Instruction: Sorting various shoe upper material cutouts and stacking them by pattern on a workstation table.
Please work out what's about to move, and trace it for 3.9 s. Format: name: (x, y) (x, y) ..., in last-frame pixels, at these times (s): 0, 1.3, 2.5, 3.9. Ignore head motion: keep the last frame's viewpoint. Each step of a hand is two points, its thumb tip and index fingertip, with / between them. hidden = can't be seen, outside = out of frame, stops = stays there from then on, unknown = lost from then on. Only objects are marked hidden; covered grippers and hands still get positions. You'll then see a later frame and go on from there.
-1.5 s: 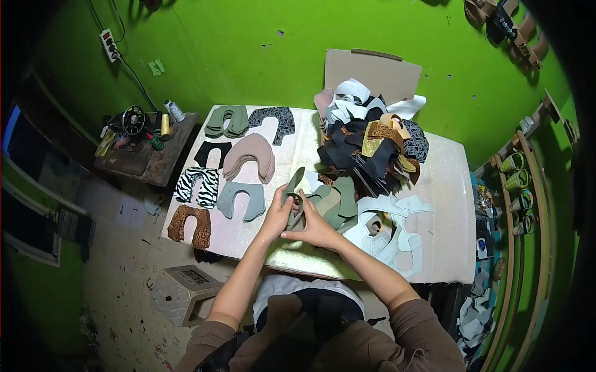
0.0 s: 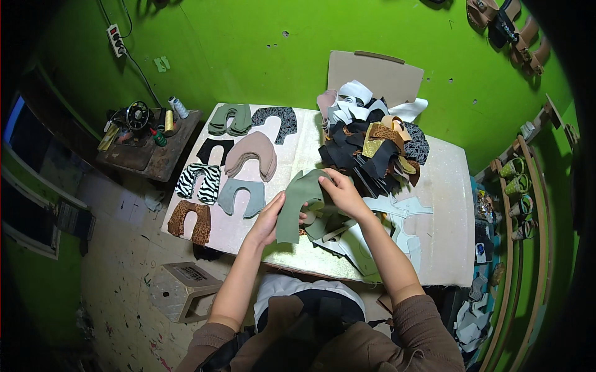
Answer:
green U-shaped cutouts: (300, 195) (241, 166) (206, 137) (214, 138)
left hand: (283, 195)/(297, 192) (240, 175)/(249, 175) (205, 149)/(225, 150) (209, 147)/(228, 148)
right hand: (320, 178)/(314, 177) (257, 171)/(260, 160) (229, 166)/(229, 168) (237, 159)/(242, 154)

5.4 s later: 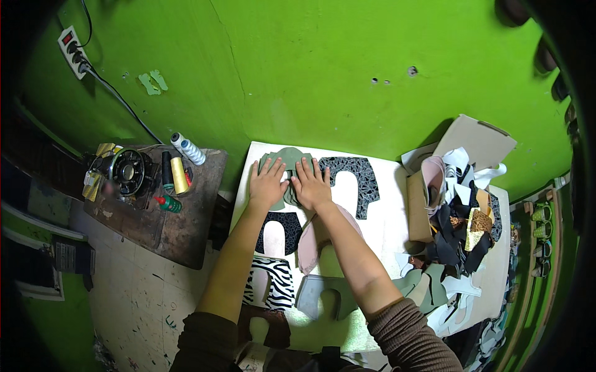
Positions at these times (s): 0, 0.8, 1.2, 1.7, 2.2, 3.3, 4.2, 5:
green U-shaped cutout: hidden hidden (421, 283) (414, 286) (435, 295) (379, 293) (337, 295) (336, 332)
green U-shaped cutout: hidden hidden hidden hidden hidden (397, 283) (414, 295) (355, 309)
left hand: (286, 182)/(286, 163) (393, 306)/(395, 297) (411, 303)/(413, 289) (411, 301)/(410, 289) (407, 292)/(407, 281) (374, 301)/(375, 283) (335, 286)/(345, 278) (347, 318)/(363, 302)
right hand: (295, 179)/(301, 162) (401, 308)/(401, 300) (428, 281)/(435, 268) (420, 276)/(421, 270) (456, 292)/(459, 292) (415, 274)/(419, 265) (437, 297)/(433, 290) (387, 300)/(383, 292)

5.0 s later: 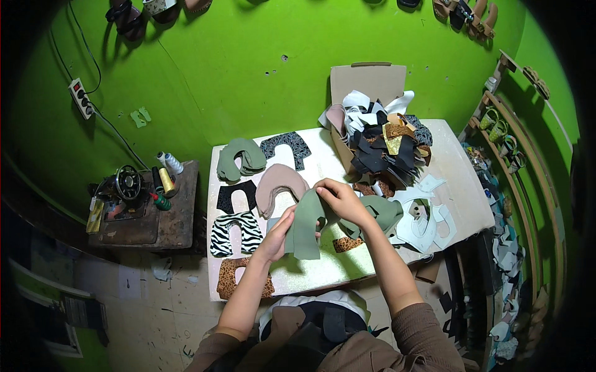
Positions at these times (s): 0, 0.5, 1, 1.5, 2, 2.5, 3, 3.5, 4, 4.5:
green U-shaped cutout: (307, 219) (327, 212) (334, 203) (345, 210) (356, 208) (323, 208) (267, 182) (237, 148) stops
left hand: (292, 213)/(306, 205) (324, 219)/(324, 203) (333, 224)/(333, 195) (344, 234)/(339, 201) (349, 214)/(350, 213) (303, 217)/(306, 212) (246, 192)/(254, 186) (223, 171)/(217, 166) (239, 184)/(230, 175) (325, 209)/(325, 198)
right hand: (318, 191)/(316, 190) (341, 187)/(337, 184) (345, 212)/(345, 211) (352, 219)/(348, 220) (365, 212)/(360, 190) (345, 206)/(332, 201) (291, 176)/(281, 173) (274, 163)/(275, 156) (262, 181)/(259, 173) (339, 211)/(331, 205)

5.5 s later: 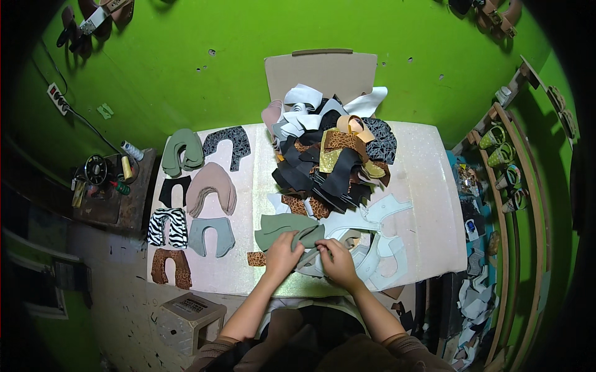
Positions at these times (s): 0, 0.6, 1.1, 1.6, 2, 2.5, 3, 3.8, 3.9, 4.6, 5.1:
green cutouts with beige backing: (305, 249) (287, 239) (297, 248) (280, 242) (269, 254) (277, 256) (281, 243) (252, 258) (241, 254) (179, 209) (162, 143)
left hand: (303, 244)/(297, 232) (273, 233)/(282, 228) (287, 242)/(295, 241) (252, 240)/(258, 238) (260, 243)/(265, 240) (275, 248)/(276, 239) (265, 250)/(264, 242) (235, 252)/(229, 233) (229, 250)/(229, 232) (180, 225)/(190, 216) (159, 168)/(165, 157)
right hand: (323, 248)/(320, 243) (308, 245)/(304, 234) (299, 256)/(304, 238) (318, 228)/(314, 219) (278, 255)/(280, 238) (281, 257)/(282, 238) (314, 233)/(315, 222) (278, 257)/(255, 240) (268, 256)/(243, 241) (207, 219)/(202, 201) (188, 146)/(189, 132)

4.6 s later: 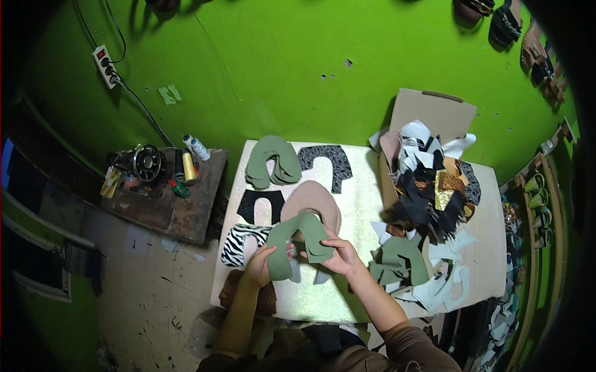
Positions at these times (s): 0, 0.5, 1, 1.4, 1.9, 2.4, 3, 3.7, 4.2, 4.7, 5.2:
green cutouts with beige backing: (299, 234) (268, 150) (267, 142) (270, 144) (272, 154) stops
green U-shaped cutout: hidden hidden hidden hidden (404, 254) (404, 254) (395, 251) (387, 266) (379, 252) (378, 256) (368, 265)
left hand: (274, 247)/(284, 237) (247, 176)/(253, 164) (253, 159)/(250, 148) (267, 174)/(262, 156) (291, 215)/(292, 208) (358, 267)/(358, 262) (374, 277)/(371, 267) (376, 253)/(379, 250) (368, 249)/(371, 241) (367, 253)/(381, 246) (360, 257)/(371, 252)
right hand: (323, 246)/(310, 224) (297, 159)/(293, 142) (294, 157)/(297, 148) (276, 174)/(281, 156) (309, 215)/(308, 208) (371, 268)/(367, 259) (383, 265)/(379, 253) (389, 292)/(379, 272) (417, 252)/(423, 239) (427, 247)/(420, 241) (431, 255)/(425, 257)

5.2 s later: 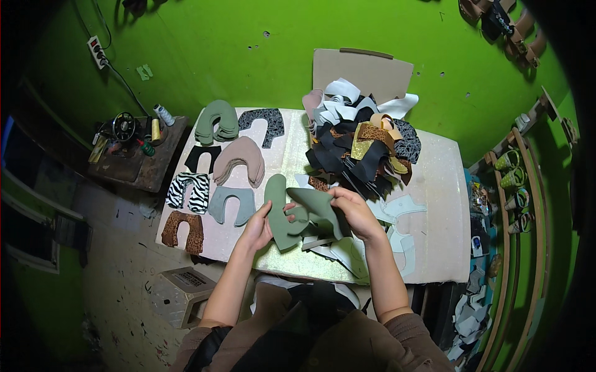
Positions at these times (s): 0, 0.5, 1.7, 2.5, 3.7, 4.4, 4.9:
green U-shaped cutout: (278, 210) (277, 224) hidden hidden hidden hidden hidden
green U-shaped cutout: (316, 205) (295, 203) (267, 181) (218, 108) (219, 116) stops
left hand: (269, 200)/(286, 200) (265, 201)/(292, 202) (250, 195)/(256, 191) (197, 119)/(202, 114) (217, 154)/(218, 148) (310, 228)/(305, 209) (311, 212)/(299, 192)
right hand: (334, 200)/(325, 200) (317, 196)/(310, 192) (286, 196)/(280, 187) (237, 113)/(240, 105) (227, 161)/(229, 156) (325, 232)/(325, 210) (332, 242)/(348, 197)

